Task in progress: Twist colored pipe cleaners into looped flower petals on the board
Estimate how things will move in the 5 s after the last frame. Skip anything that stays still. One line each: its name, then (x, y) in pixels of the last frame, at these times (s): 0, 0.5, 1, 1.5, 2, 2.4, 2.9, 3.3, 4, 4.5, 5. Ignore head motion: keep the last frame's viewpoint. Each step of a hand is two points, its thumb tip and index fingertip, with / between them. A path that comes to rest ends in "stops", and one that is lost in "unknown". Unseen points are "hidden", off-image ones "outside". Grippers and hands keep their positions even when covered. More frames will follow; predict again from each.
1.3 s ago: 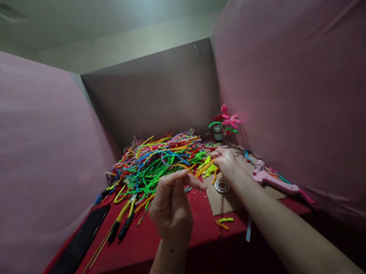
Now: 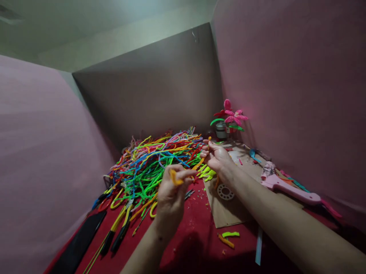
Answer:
long orange pipe cleaner: (193, 170) (180, 173) (174, 175) (177, 164) (179, 165) (181, 164) (183, 167) stops
scissors with red and yellow handles: (174, 204) (174, 204) (174, 204) (174, 204) (174, 204) (174, 204) (174, 204) (174, 204) (173, 207) (162, 209) (175, 193)
left hand: (190, 180)/(197, 174) (170, 155)/(172, 153) (155, 157)/(160, 156) (164, 158)/(166, 154) (181, 165)/(180, 172) (177, 171)/(176, 173) (184, 171)/(186, 167) (178, 170)/(181, 173) (170, 211)/(169, 210) (161, 214)/(166, 203) (166, 199)/(171, 190)
right hand: (208, 143)/(207, 141) (195, 154)/(191, 153) (189, 162)/(187, 161) (185, 168)/(185, 171) (186, 170)/(180, 170) (189, 165)/(185, 170) (188, 170)/(183, 174) (183, 173)/(181, 180) (190, 168)/(188, 174) (192, 166)/(191, 173) (190, 172)/(190, 180)

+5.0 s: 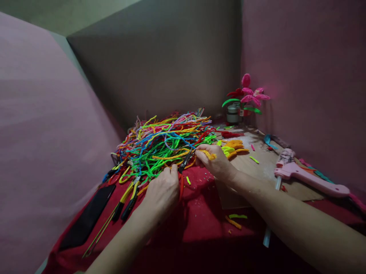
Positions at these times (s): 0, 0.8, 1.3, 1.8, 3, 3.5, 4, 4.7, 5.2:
long orange pipe cleaner: (190, 151) (191, 147) (187, 150) (174, 150) (185, 175) (181, 168) (175, 166) (174, 167) (187, 169)
scissors with red and yellow handles: (181, 174) (176, 178) (175, 184) (175, 184) (173, 187) (186, 181) (187, 171) (187, 171) (185, 183)
left hand: (172, 178)/(176, 170) (169, 182)/(176, 175) (182, 175)/(182, 167) (174, 150)/(178, 157) (164, 190)/(166, 191) (182, 186)/(185, 187) (183, 174)/(185, 173) (178, 176)/(182, 178) (178, 184)/(180, 186)
right hand: (197, 153)/(197, 162) (200, 147)/(199, 153) (197, 151)/(194, 154) (199, 145)/(196, 144) (198, 145)/(199, 148) (204, 142)/(206, 145) (201, 143)/(204, 148) (202, 144)/(204, 150) (205, 141)/(206, 145)

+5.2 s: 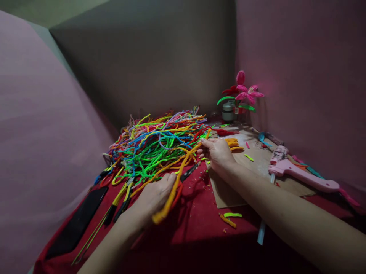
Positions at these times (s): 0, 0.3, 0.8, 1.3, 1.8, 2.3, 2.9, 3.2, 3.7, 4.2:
long orange pipe cleaner: (181, 169) (195, 186) (165, 160) (183, 155) (180, 153) (176, 154) (175, 155) stops
left hand: (172, 185)/(175, 186) (175, 185)/(176, 173) (181, 158)/(187, 161) (185, 149)/(187, 147) (185, 153)/(189, 151) (177, 150)/(180, 146) (177, 151)/(181, 151) (177, 152)/(181, 151) (180, 154)/(182, 154) (174, 151)/(177, 150)
right hand: (200, 140)/(201, 144) (197, 142)/(198, 146) (198, 140)/(196, 142) (190, 145)/(188, 150) (183, 154)/(187, 162) (185, 156)/(183, 160) (188, 156)/(184, 161) (185, 161)/(187, 164) (184, 164)/(188, 168) (185, 163)/(185, 163)

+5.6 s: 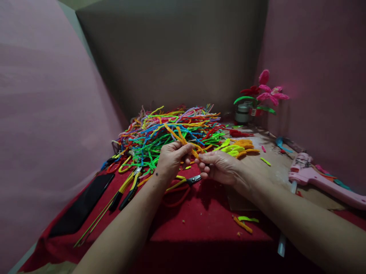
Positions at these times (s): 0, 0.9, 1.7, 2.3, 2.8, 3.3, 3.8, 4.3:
long orange pipe cleaner: (189, 147) (193, 149) (206, 142) (205, 141) (205, 141) (206, 141) (199, 146) (198, 150)
left hand: (193, 145)/(192, 151) (196, 147)/(191, 154) (209, 162)/(203, 167) (210, 160)/(204, 164) (207, 160)/(202, 163) (202, 153)/(199, 156) (199, 151)/(197, 151) (199, 156)/(201, 156)
right hand: (196, 159)/(198, 160) (197, 160)/(200, 165) (204, 145)/(207, 146) (203, 148)/(207, 147) (204, 147)/(207, 148) (203, 146)/(207, 148) (199, 154)/(202, 157) (200, 161)/(206, 163)

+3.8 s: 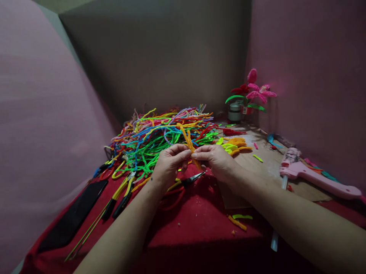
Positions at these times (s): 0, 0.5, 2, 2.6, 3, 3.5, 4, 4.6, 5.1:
long orange pipe cleaner: (191, 148) (190, 151) (186, 155) (191, 152) (191, 152) (188, 155) (189, 159) (187, 163) (194, 163)
left hand: (191, 152)/(190, 152) (191, 158)/(193, 157) (188, 160)/(187, 163) (190, 157)/(189, 158) (189, 156)/(189, 158) (188, 157)/(185, 161) (189, 156)/(187, 160) (191, 157)/(189, 161) (194, 154)/(190, 157)
right hand: (191, 156)/(194, 158) (193, 162)/(198, 164) (191, 162)/(190, 168) (193, 158)/(191, 163) (194, 158)/(192, 162) (191, 157)/(188, 154) (192, 160)/(190, 165) stops

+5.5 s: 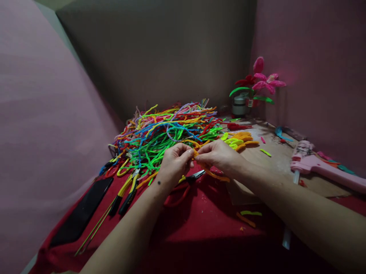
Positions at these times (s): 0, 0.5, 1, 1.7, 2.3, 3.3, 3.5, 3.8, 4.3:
left hand: (196, 150)/(194, 154) (197, 150)/(196, 152) (190, 145)/(189, 150) (188, 146)/(188, 149) (194, 149)/(191, 154) (197, 152)/(194, 157) (196, 152)/(192, 157) (194, 148)/(191, 153) (192, 148)/(193, 149)

